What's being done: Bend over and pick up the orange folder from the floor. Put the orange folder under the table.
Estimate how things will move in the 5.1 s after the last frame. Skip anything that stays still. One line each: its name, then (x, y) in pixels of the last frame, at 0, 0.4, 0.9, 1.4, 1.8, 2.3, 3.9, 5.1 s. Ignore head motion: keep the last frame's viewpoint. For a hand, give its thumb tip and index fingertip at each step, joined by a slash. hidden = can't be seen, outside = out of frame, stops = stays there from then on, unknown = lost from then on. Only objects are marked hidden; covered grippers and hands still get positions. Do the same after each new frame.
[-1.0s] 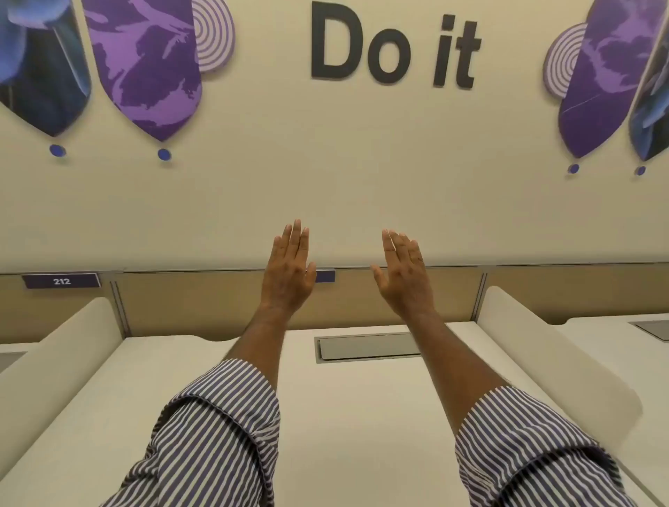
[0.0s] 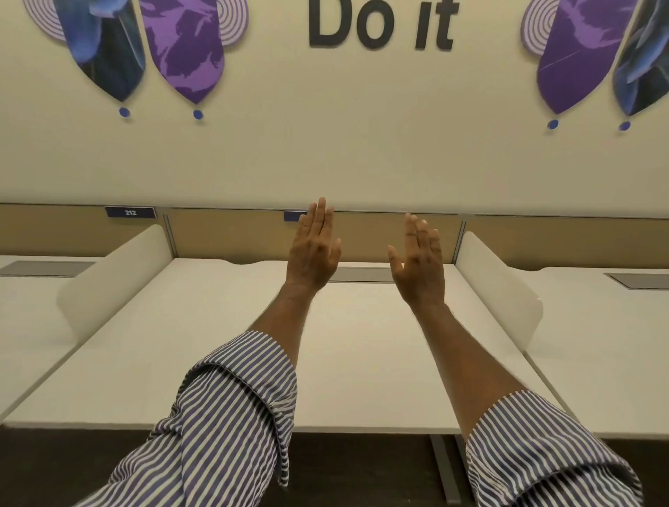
left hand: (333, 240)/(326, 209) (308, 291)/(296, 260) (284, 382)/(268, 349) outside outside outside outside unknown
right hand: (393, 247)/(413, 218) (375, 302)/(396, 272) (338, 397)/(353, 359) outside/(241, 474) outside outside outside unknown

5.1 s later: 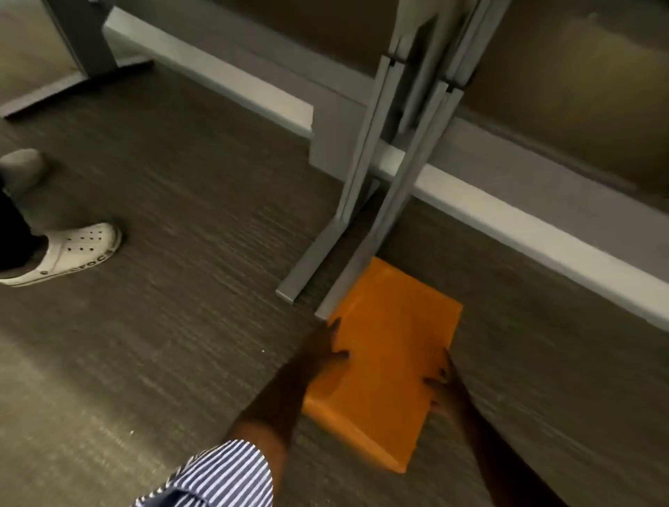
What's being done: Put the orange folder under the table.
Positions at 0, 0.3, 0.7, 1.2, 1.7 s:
glossy orange folder: (369, 411) (376, 364) (378, 353) (406, 302) (408, 280)

